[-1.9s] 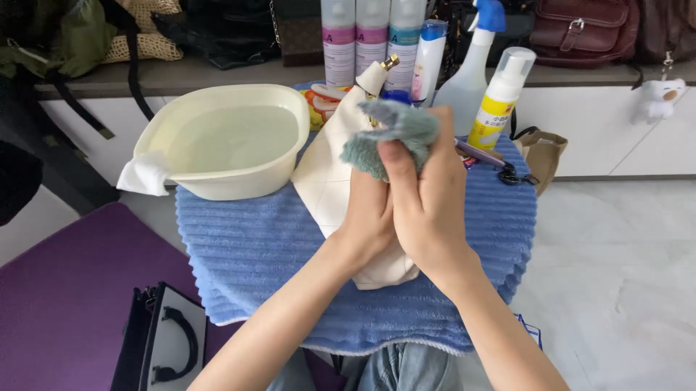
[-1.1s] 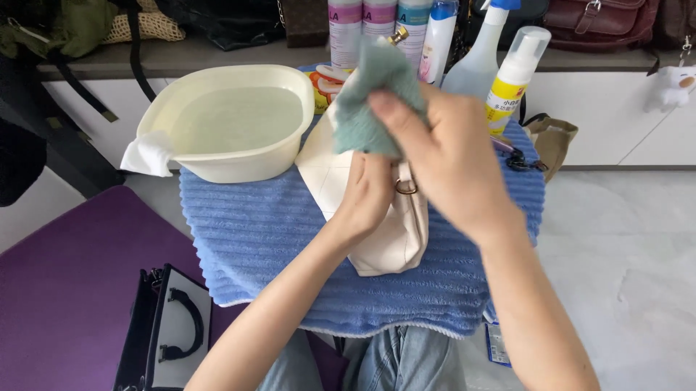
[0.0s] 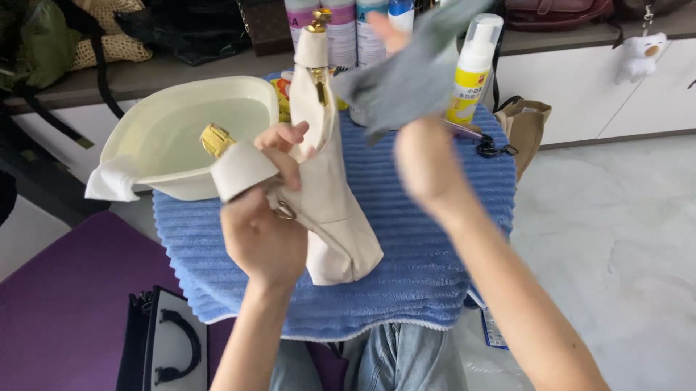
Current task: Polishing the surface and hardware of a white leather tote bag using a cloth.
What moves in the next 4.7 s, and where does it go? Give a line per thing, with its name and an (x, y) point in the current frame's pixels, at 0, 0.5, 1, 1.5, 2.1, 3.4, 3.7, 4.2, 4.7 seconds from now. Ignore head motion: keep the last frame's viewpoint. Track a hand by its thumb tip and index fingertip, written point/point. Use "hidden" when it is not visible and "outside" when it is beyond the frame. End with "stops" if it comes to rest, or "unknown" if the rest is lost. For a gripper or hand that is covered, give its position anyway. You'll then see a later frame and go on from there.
white leather bag with gold hardware: (318, 190) (309, 195) (311, 217) (364, 205) (376, 193) (371, 187) (369, 195) (369, 184) (360, 193)
gray-green polishing cloth: (411, 74) (314, 245) (370, 306) (410, 287) (392, 173) (360, 211) (402, 238) (322, 204) (402, 223)
left hand: (266, 192)/(286, 188) (280, 207)/(261, 242) (332, 222)/(274, 199) (324, 198)/(317, 179) (304, 127)/(313, 122) (316, 154)/(296, 151) (309, 146)/(293, 149) (282, 146)/(287, 147) (276, 145)/(294, 148)
right hand: (403, 120)/(388, 88) (333, 290)/(310, 252) (401, 317)/(372, 287) (434, 279)/(408, 266) (436, 176)/(404, 165) (356, 227)/(362, 217) (406, 253)/(397, 246) (328, 214)/(322, 227) (406, 231)/(396, 234)

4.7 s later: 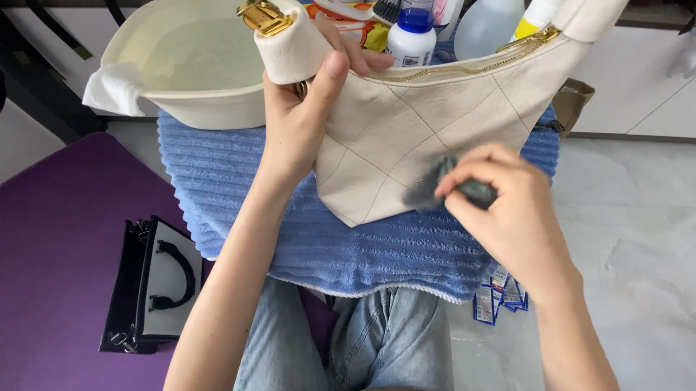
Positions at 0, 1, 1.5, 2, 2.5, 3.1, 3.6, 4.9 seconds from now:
white leather bag with gold hardware: (430, 136) (418, 128) (428, 128) (414, 124) (462, 136) (459, 142) (414, 154) (415, 150)
gray-green polishing cloth: (446, 185) (389, 208) (279, 133) (422, 216) (365, 168) (392, 113) (482, 123) (362, 141)
left hand: (341, 54)/(353, 67) (316, 23)/(333, 54) (311, 23)/(342, 50) (316, 67)/(337, 51) (363, 175)/(355, 169) (354, 146)/(350, 109) (363, 126)/(312, 65) (334, 136)/(309, 102)
right hand: (448, 194)/(437, 196) (418, 226)/(386, 226) (318, 172)/(289, 138) (453, 208)/(428, 220) (378, 200)/(370, 140) (396, 191)/(378, 74) (459, 149)/(480, 92) (361, 142)/(374, 108)

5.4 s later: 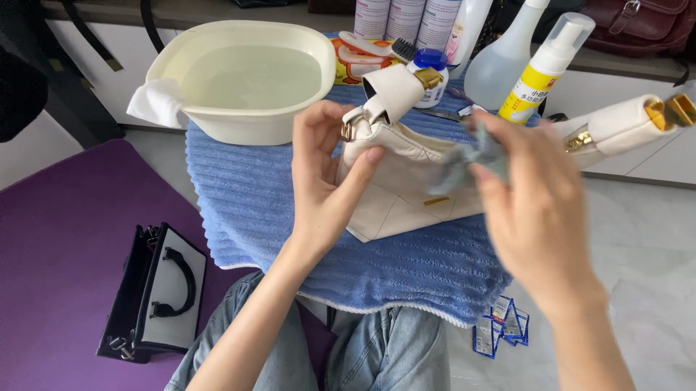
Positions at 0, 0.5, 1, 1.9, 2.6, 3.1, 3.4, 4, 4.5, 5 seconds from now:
white leather bag with gold hardware: (430, 182) (419, 181) (427, 166) (428, 165) (414, 146) (449, 158) (411, 135) (437, 177) (428, 156) (449, 163)
gray-green polishing cloth: (470, 163) (431, 161) (452, 131) (461, 138) (414, 228) (400, 137) (390, 177) (423, 138) (371, 228) (392, 121)
left hand: (377, 150)/(344, 117) (366, 146)/(358, 122) (402, 119)/(386, 114) (395, 115)/(387, 96) (373, 105)/(372, 94) (370, 131)/(366, 98) (359, 99)/(352, 88) (379, 121)/(367, 110) (378, 110)/(376, 101) (370, 119)/(362, 111)
right hand: (482, 161)/(483, 122) (443, 162)/(435, 123) (482, 128)/(489, 67) (458, 153)/(476, 104) (432, 242)/(404, 211) (392, 166)/(387, 117) (383, 220)/(369, 176) (435, 156)/(427, 148) (388, 243)/(371, 245) (392, 154)/(388, 141)

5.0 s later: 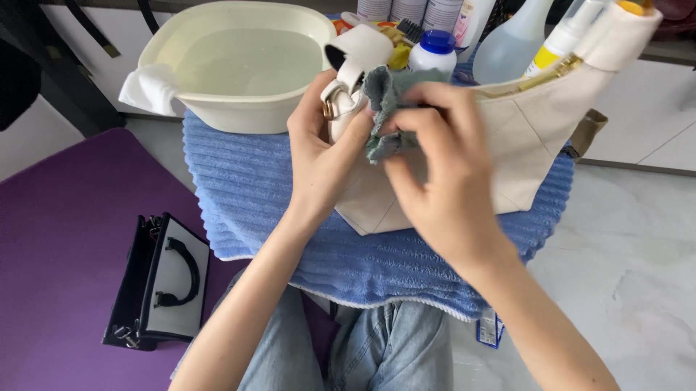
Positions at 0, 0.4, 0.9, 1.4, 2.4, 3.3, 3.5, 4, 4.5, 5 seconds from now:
white leather bag with gold hardware: (457, 152) (445, 141) (448, 149) (431, 158) (438, 154) (448, 154) (449, 155) (441, 143) (458, 140) (446, 149)
gray-green polishing cloth: (396, 106) (383, 130) (403, 217) (454, 91) (480, 203) (456, 210) (493, 177) (359, 215) (378, 174) (414, 197)
left hand: (371, 104)/(363, 95) (369, 91)/(359, 77) (377, 99)/(355, 86) (392, 107)/(354, 79) (387, 113)/(360, 88) (389, 122)/(363, 91) (386, 119)/(360, 90) (375, 110)/(348, 87) (382, 110)/(357, 88) (384, 120)/(358, 86)
right hand: (395, 142)/(391, 128) (364, 201)/(353, 151) (417, 239)/(396, 244) (482, 122)/(461, 112) (526, 192)/(499, 200) (452, 215)/(459, 202) (501, 165)/(505, 175) (366, 206)/(374, 207) (379, 196)/(386, 178) (416, 215)/(418, 203)

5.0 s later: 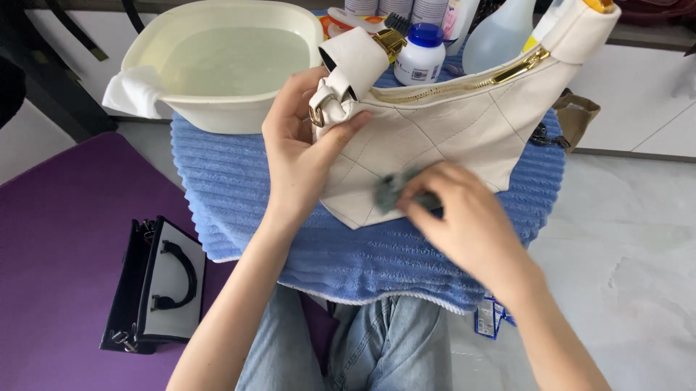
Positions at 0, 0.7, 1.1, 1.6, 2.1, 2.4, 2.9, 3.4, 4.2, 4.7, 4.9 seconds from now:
white leather bag with gold hardware: (430, 141) (424, 132) (436, 123) (432, 138) (438, 120) (424, 124) (434, 119) (473, 120) (469, 71) (512, 62) (518, 61)
gray-green polishing cloth: (402, 191) (449, 169) (347, 206) (460, 94) (406, 169) (480, 77) (372, 206) (677, 95) (589, 107) (503, 191) (579, 150)
left hand: (366, 115)/(339, 81) (352, 100)/(334, 71) (345, 91)/(325, 66) (371, 131)/(370, 108) (357, 120)/(353, 96) (359, 117)/(353, 96) (368, 119)/(350, 111) (392, 29)/(379, 2) (648, 56)/(625, 37) (666, 3)/(613, 23) (594, 30)/outside
right hand: (405, 209)/(407, 197) (449, 182)/(453, 180) (359, 226)/(362, 223) (480, 96)/(471, 94) (431, 170)/(415, 160) (493, 87)/(495, 61) (397, 206)/(382, 202) outside (545, 111)/(569, 68) (494, 185)/(513, 169) (609, 154)/(589, 183)

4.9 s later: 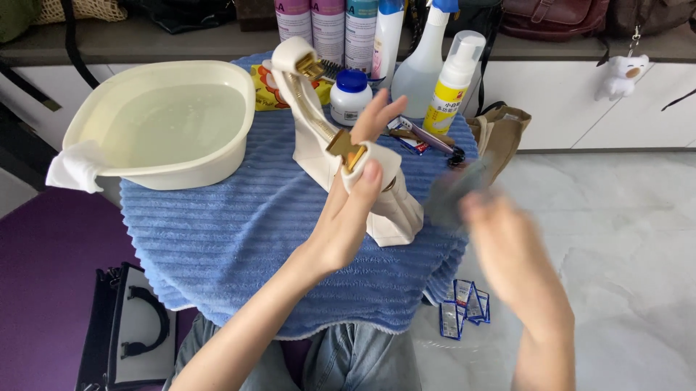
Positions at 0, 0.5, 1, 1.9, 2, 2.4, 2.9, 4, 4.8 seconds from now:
white leather bag with gold hardware: (350, 168) (323, 158) (337, 178) (302, 173) (302, 179) (306, 189) (339, 190) (322, 194) (329, 196)
gray-green polishing cloth: (457, 195) (399, 204) (413, 229) (281, 212) (299, 226) (414, 219) (282, 207) (285, 217) (313, 212)
left hand: (378, 162)/(396, 102) (357, 187)/(356, 110) (299, 162)/(364, 127) (236, 174)/(258, 172) (230, 179)/(254, 190) (211, 153)/(248, 160) (280, 156)/(293, 139) (228, 154)/(235, 141) (276, 183)/(267, 145)
right hand: (475, 200)/(469, 221) (377, 212)/(360, 177) (424, 242)/(416, 242) (301, 254)/(287, 217) (321, 260)/(306, 228) (440, 224)/(429, 237) (264, 266)/(279, 194) (272, 284)/(270, 225) (333, 226)/(305, 221)

